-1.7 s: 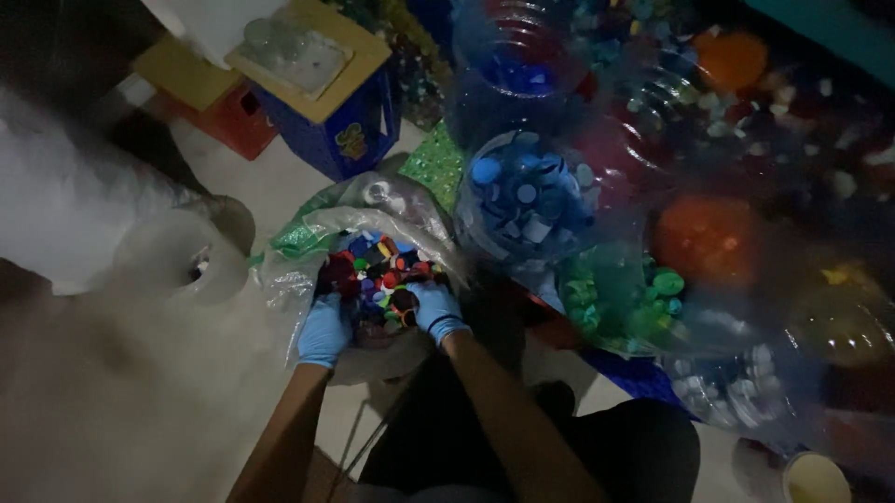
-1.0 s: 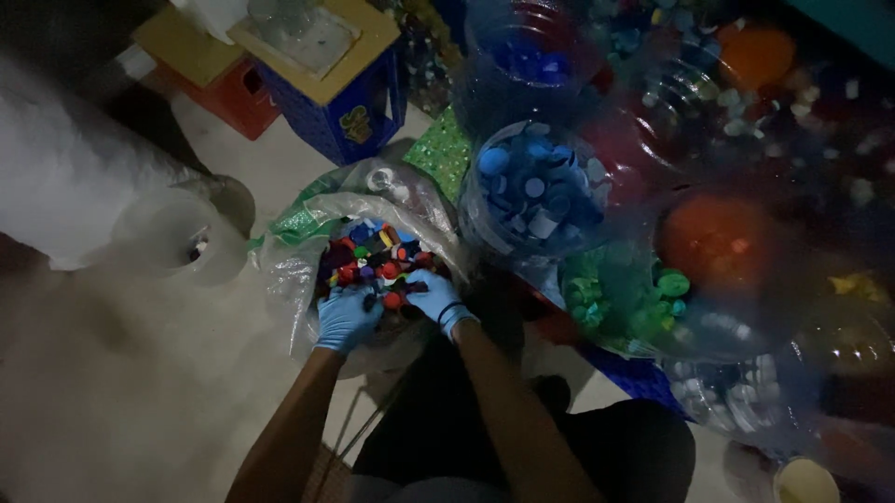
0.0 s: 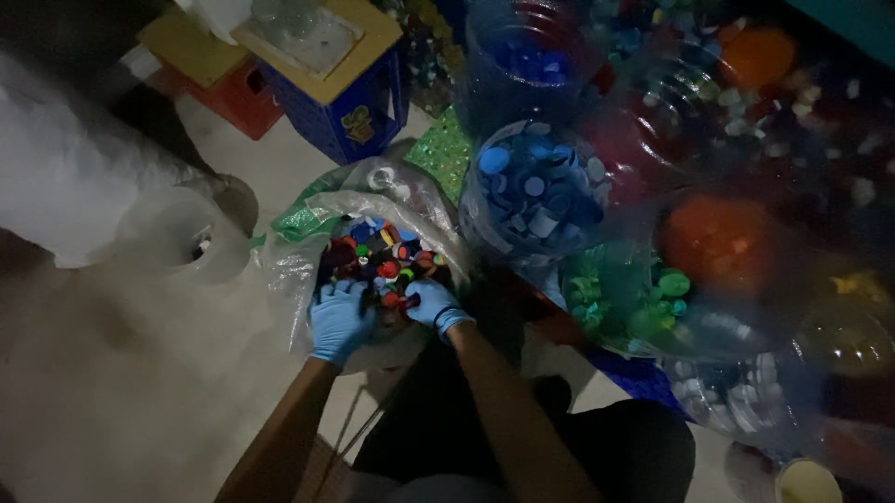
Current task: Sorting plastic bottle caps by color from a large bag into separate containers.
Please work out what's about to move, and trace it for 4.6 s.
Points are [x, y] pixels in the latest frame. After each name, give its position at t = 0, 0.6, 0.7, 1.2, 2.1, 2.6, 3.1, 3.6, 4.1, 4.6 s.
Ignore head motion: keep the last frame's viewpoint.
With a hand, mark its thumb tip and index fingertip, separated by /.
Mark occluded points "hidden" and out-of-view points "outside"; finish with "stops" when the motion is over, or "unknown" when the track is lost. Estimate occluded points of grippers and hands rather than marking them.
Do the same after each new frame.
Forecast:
red bottle cap: [392, 299] [431, 300] [430, 299] [426, 303] hidden hidden hidden hidden hidden hidden
dark blue bottle cap: hidden hidden hidden hidden hidden hidden hidden [368, 266] [385, 265] [402, 266]
left hand: [372, 311]/[364, 293] [426, 302]/[409, 283] [427, 298]/[409, 279] [407, 305]/[399, 277] [372, 285]/[378, 266] [370, 288]/[373, 272] [364, 284]/[363, 286] [374, 270]/[373, 267] [387, 268]/[387, 261] [388, 273]/[395, 261]
right hand: [407, 310]/[406, 295] [410, 284]/[409, 271] [407, 295]/[405, 276] [414, 275]/[409, 274] [423, 280]/[415, 272] [423, 279]/[415, 273] [424, 279]/[415, 271] [424, 278]/[416, 270] [420, 271]/[418, 263] [403, 266]/[407, 256]

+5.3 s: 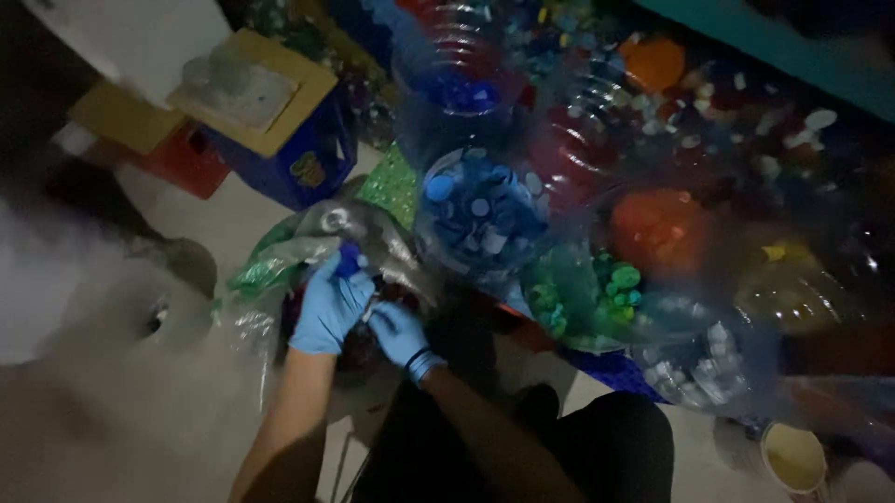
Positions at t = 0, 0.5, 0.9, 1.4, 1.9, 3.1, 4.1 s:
left hand: [344, 250]/[355, 250] [443, 15]/[452, 26] [405, 47]/[430, 55] [333, 294]/[322, 275] [318, 277]/[316, 271] [334, 298]/[323, 284] [332, 297]/[327, 295]
right hand: [371, 317]/[368, 308] [363, 325]/[362, 334] [361, 326]/[364, 325] [375, 312]/[375, 302] stops

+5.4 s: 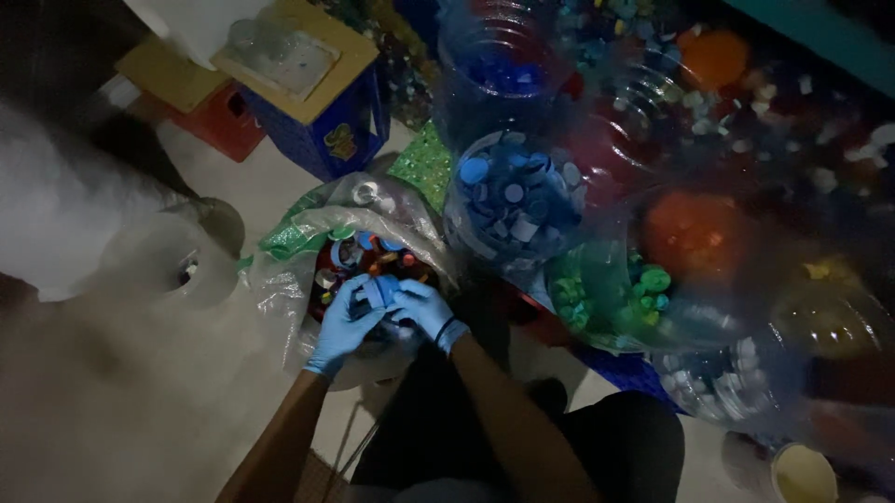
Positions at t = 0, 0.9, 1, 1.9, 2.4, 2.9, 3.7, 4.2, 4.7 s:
bunch of light blue bottle caps: [382, 291] [539, 184] [555, 181] hidden hidden hidden hidden hidden hidden
left hand: [381, 306]/[364, 271] [389, 327]/[375, 318] [374, 318]/[373, 310] [399, 254]/[402, 224] [387, 236]/[370, 210] [382, 231]/[370, 224] [386, 263]/[383, 240] [407, 263]/[407, 252] [380, 246]/[382, 240]
right hand: [392, 293]/[395, 284] [529, 185]/[542, 184] [544, 181]/[555, 181] [394, 311]/[391, 291] [391, 315]/[388, 295] [395, 306]/[392, 288] [409, 291]/[407, 280] [419, 277]/[412, 276] [429, 261]/[423, 252]

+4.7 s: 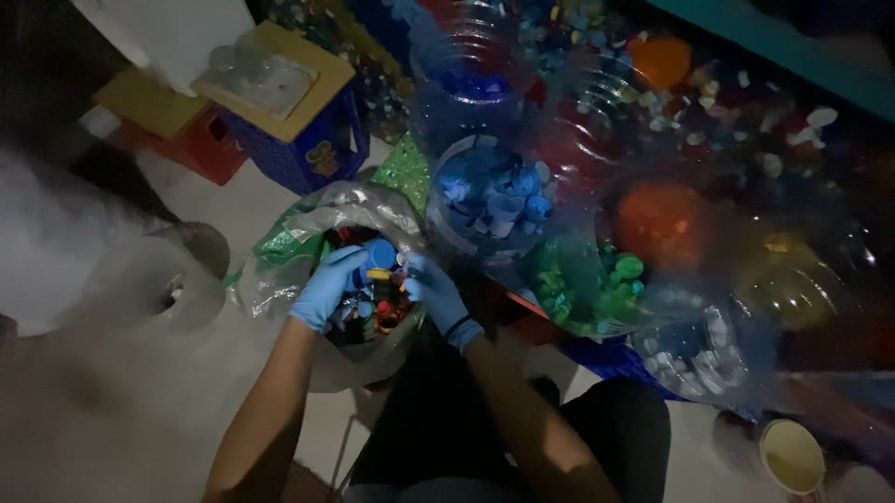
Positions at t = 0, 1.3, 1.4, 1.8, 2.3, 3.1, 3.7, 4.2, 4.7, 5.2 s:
large light blue cap: [378, 254] [406, 234] [442, 213] hidden hidden hidden hidden hidden hidden hidden
left hand: [368, 253]/[369, 248] [336, 229]/[360, 230] [334, 243]/[336, 240] [358, 316]/[355, 293] [361, 322]/[360, 312] [361, 281]/[361, 271] [351, 311]/[347, 293] [369, 294]/[368, 274] [360, 295]/[367, 277] [362, 285]/[373, 286]
right hand: [416, 265]/[409, 258] [413, 236]/[410, 230] [455, 208]/[453, 204] [481, 189]/[494, 164] [434, 267]/[437, 252] [438, 247]/[443, 216] [494, 217]/[499, 196] [370, 300]/[367, 285] [368, 299]/[363, 287] [387, 287]/[386, 279]

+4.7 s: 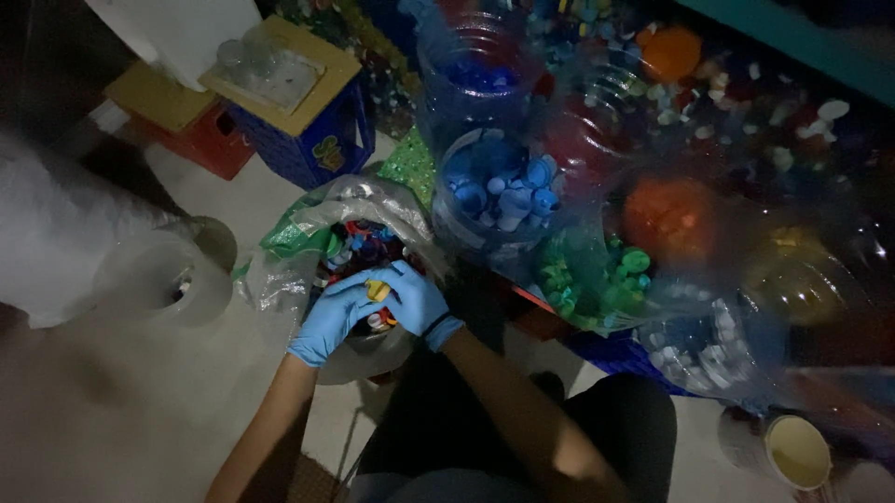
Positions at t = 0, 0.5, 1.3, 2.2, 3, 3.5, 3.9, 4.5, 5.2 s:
yellow bottle cap: [376, 291] [368, 298] hidden [409, 285] [807, 322] outside hidden hidden hidden
small orange-yellow bottle cap: hidden [398, 283] [386, 292] hidden hidden hidden hidden hidden [368, 293]
right hand: [378, 290]/[373, 279] [397, 279]/[396, 271] [381, 303]/[384, 278] [401, 299]/[406, 270] [780, 323]/[838, 312] outside outside [640, 306]/[637, 277] [369, 297]/[370, 274]

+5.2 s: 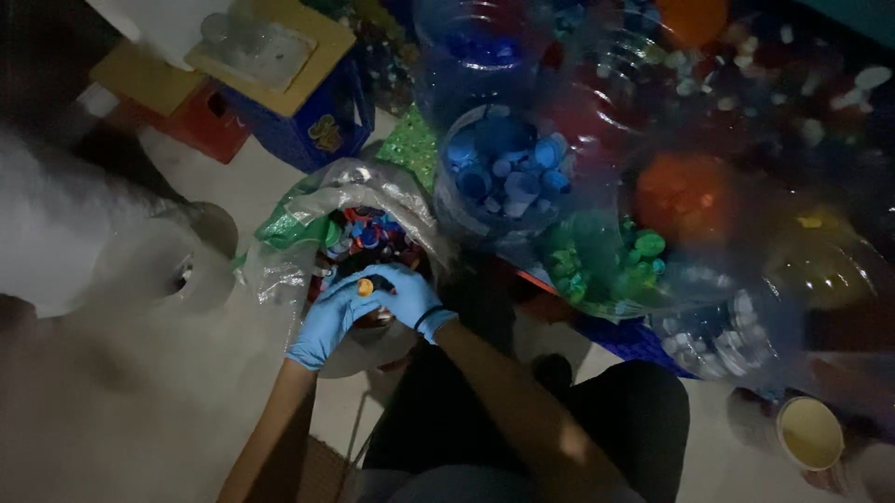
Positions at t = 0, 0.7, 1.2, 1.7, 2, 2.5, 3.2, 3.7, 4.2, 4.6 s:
small orange-yellow bottle cap: [365, 286] [423, 285] [872, 233] outside hidden hidden hidden hidden hidden hidden
left hand: [363, 284]/[365, 270] [381, 291]/[378, 266] [357, 324]/[355, 311] unknown
right hand: [367, 290]/[367, 266] [415, 296]/[419, 271] [852, 236]/[883, 218] outside outside [608, 284]/[612, 257] [393, 297]/[389, 289] [394, 302]/[395, 293] [392, 288]/[398, 287] [406, 278]/[405, 267]

